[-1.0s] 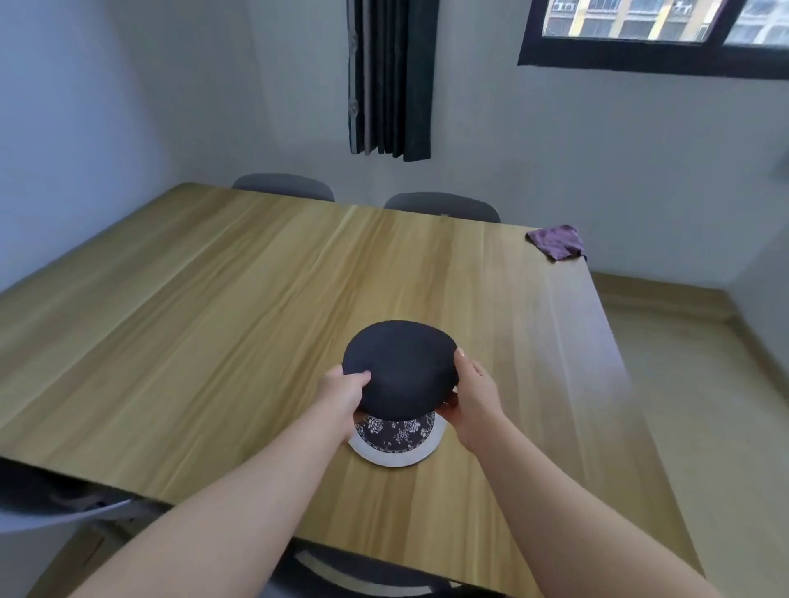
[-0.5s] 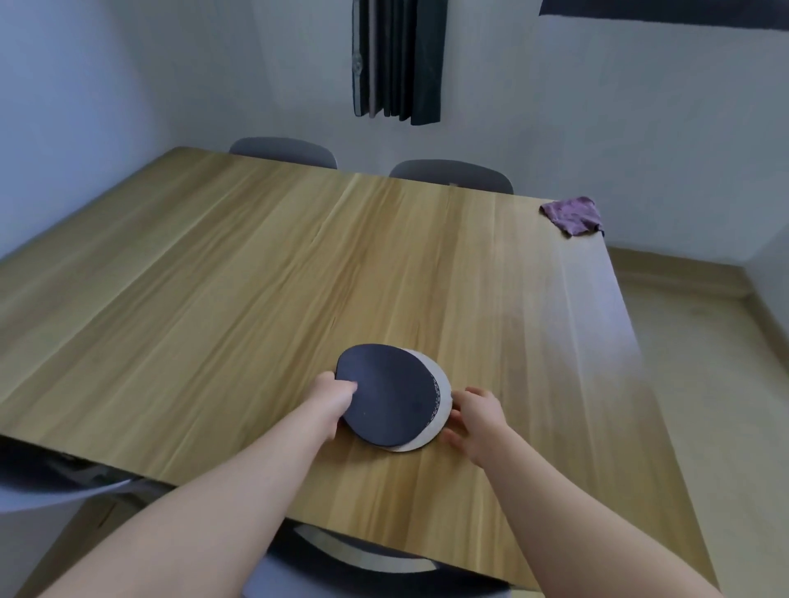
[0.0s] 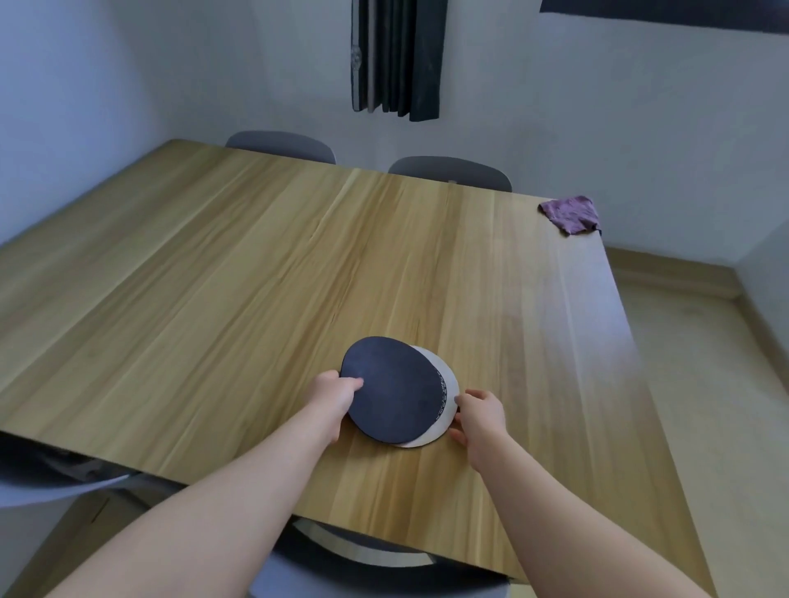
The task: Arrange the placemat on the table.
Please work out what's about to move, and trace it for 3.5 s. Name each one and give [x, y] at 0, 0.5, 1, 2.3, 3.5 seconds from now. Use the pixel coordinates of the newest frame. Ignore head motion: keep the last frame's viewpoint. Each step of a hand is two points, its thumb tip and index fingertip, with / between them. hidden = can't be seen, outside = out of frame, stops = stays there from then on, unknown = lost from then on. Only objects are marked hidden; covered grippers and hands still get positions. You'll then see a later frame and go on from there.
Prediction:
brown-rimmed floral placemat with black back: [392, 390] [365, 367] [327, 389] [35, 319] [111, 318]
left hand: [357, 380]/[350, 377] [346, 361]/[346, 348] [292, 383]/[272, 348] outside [77, 328]/[94, 318]
right hand: [458, 402]/[462, 392] [401, 388]/[411, 368] [370, 419]/[356, 381] [91, 294]/[109, 285] [163, 319]/[167, 314]

